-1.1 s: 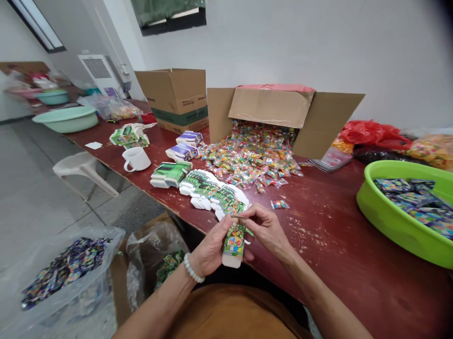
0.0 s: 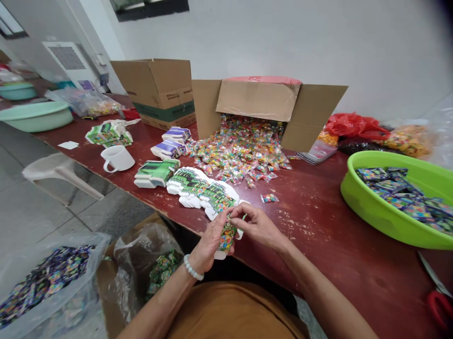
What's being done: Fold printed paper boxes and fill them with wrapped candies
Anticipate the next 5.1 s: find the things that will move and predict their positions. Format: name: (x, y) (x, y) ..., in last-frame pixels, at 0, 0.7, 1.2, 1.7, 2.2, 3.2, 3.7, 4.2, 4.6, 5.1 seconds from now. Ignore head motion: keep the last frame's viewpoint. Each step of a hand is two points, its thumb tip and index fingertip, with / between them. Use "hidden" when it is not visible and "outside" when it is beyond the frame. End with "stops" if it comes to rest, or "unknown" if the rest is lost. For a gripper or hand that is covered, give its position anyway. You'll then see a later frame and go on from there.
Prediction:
green printed paper box: (226, 237) (189, 286) (210, 244) (214, 245) (213, 249) (215, 248) (208, 245) hidden hidden hidden
green printed paper box: hidden (237, 220) (237, 220) (237, 220) (237, 220) (237, 220) (237, 220) (237, 220) (240, 216) (218, 235)
clear packet of colorful candies: (269, 198) (249, 207) (217, 227) hidden hidden hidden hidden hidden hidden hidden
left hand: (225, 213)/(236, 209) (194, 293)/(198, 279) (220, 245)/(220, 232) (209, 217)/(229, 220) (211, 219)/(227, 221) (212, 217)/(229, 217) (204, 216)/(216, 213) (167, 246)/(161, 235) (225, 225)/(224, 212) (230, 255)/(234, 255)
right hand: (233, 217)/(232, 220) (247, 213)/(245, 208) (223, 233)/(215, 216) (227, 217)/(226, 211) (220, 223)/(218, 225) (218, 225)/(218, 231) (210, 258)/(202, 224) (239, 224)/(244, 200) (240, 216)/(246, 204) (231, 227)/(227, 212)

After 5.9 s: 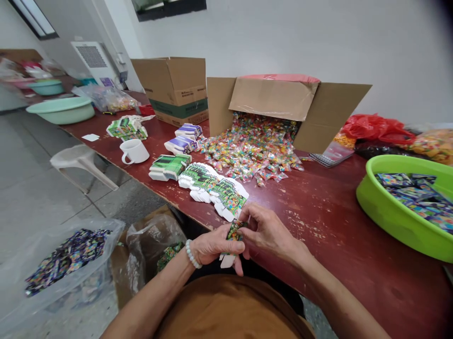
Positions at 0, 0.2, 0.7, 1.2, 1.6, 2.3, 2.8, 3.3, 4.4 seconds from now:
green printed paper box: (234, 235) (233, 236) (232, 229) (234, 223) (229, 232) (227, 233) (230, 229) (229, 233) (219, 234)
clear packet of colorful candies: hidden hidden hidden (260, 182) (260, 182) (260, 182) (260, 182) (260, 182) (235, 215)
left hand: (246, 249)/(251, 249) (245, 245)/(248, 243) (250, 238)/(246, 241) (235, 224)/(222, 207) (231, 218)/(230, 212) (225, 210)/(240, 225) (229, 208)/(242, 226) (232, 219)/(238, 214) (224, 236)/(220, 226)
right hand: (247, 229)/(243, 228) (247, 230)/(243, 232) (242, 223)/(244, 209) (241, 210)/(241, 204) (238, 215)/(237, 219) (235, 215)/(232, 217) (235, 206)/(238, 213) (243, 197)/(240, 201) (244, 213)/(242, 215)

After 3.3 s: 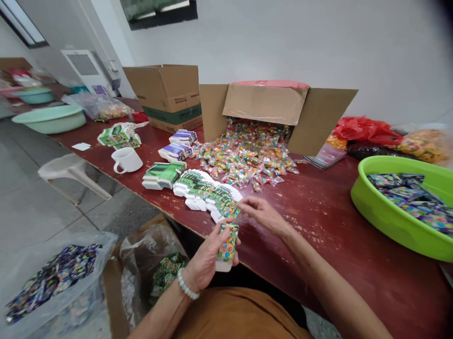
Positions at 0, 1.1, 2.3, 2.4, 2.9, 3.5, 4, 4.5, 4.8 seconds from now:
green printed paper box: (226, 245) (216, 246) (219, 246) (221, 247) (222, 247) (218, 244) hidden hidden hidden
green printed paper box: (229, 207) (229, 207) (229, 207) (229, 207) (229, 207) (229, 207) (229, 207) (228, 215) (231, 226)
clear packet of colorful candies: (256, 188) (232, 226) hidden hidden hidden hidden hidden hidden hidden
left hand: (229, 229)/(235, 222) (221, 248)/(217, 237) (222, 223)/(229, 224) (226, 226)/(232, 226) (217, 215)/(234, 217) (218, 220)/(227, 216) (175, 243)/(170, 237) (231, 217)/(225, 209) (238, 228)/(235, 231)
right hand: (240, 205)/(237, 209) (242, 222)/(240, 224) (225, 230)/(224, 220) (225, 228)/(225, 228) (223, 231)/(223, 230) (215, 265)/(214, 224) (232, 213)/(239, 194) (239, 210)/(242, 207) (242, 213)/(243, 214)

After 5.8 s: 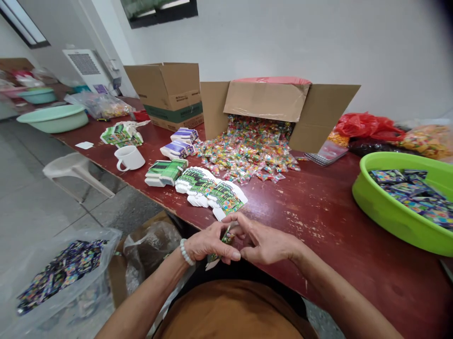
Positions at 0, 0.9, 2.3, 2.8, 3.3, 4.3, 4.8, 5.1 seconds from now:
green printed paper box: (222, 243) (238, 222) (230, 233) (228, 233) (229, 225) (209, 249) (230, 229) (226, 234)
clear packet of colorful candies: hidden hidden (277, 175) (277, 175) (277, 175) (276, 179) (241, 209) hidden
left hand: (242, 261)/(246, 241) (239, 230)/(224, 205) (230, 212)/(242, 212) (228, 214)/(238, 210) (228, 209)/(240, 210) (215, 262)/(218, 253) (242, 236)/(244, 217) (241, 232)/(241, 222)
right hand: (244, 255)/(223, 229) (243, 208)/(244, 203) (235, 219)/(235, 220) (236, 218)/(236, 225) (235, 219)/(233, 222) (279, 177)/(281, 178) (248, 207)/(248, 207) (244, 218)/(240, 220)

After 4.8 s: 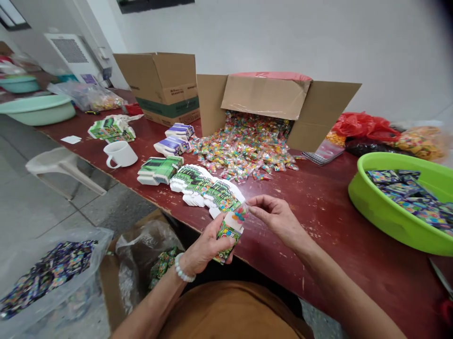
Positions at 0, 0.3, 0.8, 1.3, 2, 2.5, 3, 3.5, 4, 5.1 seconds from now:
green printed paper box: (228, 237) (226, 241) (224, 245) (224, 243) (206, 250) hidden hidden hidden hidden hidden
green printed paper box: (228, 203) (228, 203) (228, 203) (228, 203) (228, 203) (228, 203) (221, 233) (220, 238) (222, 227) (227, 250)
left hand: (239, 239)/(241, 219) (238, 236)/(238, 223) (224, 217)/(237, 225) (219, 211)/(237, 210) (204, 222)/(215, 222) (203, 224)/(200, 210) (228, 229)/(241, 231) (239, 238)/(238, 241) (229, 232)/(214, 206) (224, 226)/(221, 227)
right hand: (246, 209)/(245, 208) (241, 220)/(237, 222) (233, 225)/(228, 224) (227, 221)/(228, 225) (206, 271)/(201, 228) (233, 206)/(242, 200) (237, 211)/(240, 211) (233, 222)/(229, 208) (235, 212)/(238, 203) (230, 226)/(234, 225)

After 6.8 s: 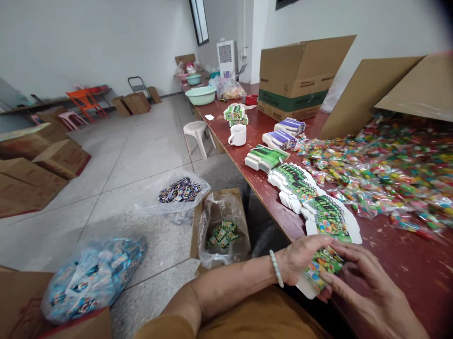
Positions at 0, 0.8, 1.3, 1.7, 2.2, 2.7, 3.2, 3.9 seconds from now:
green printed paper box: (322, 266) (275, 267) (295, 246) (334, 266) (332, 264) (326, 262) (328, 265) (322, 264)
clear packet of colorful candies: hidden hidden (398, 233) (357, 249) hidden hidden hidden hidden
left hand: (332, 239)/(351, 249) (280, 265)/(278, 248) (307, 252)/(307, 243) (349, 281)/(354, 257) (342, 240)/(353, 261) (331, 224)/(349, 241) (337, 233)/(355, 251) (333, 237)/(347, 252)
right hand: (325, 274)/(329, 248) (364, 208)/(365, 193) (404, 224)/(386, 218) (362, 233)/(361, 236) (360, 250)/(344, 230) (346, 248)/(337, 248) (349, 250)/(342, 249) (341, 245)/(340, 254)

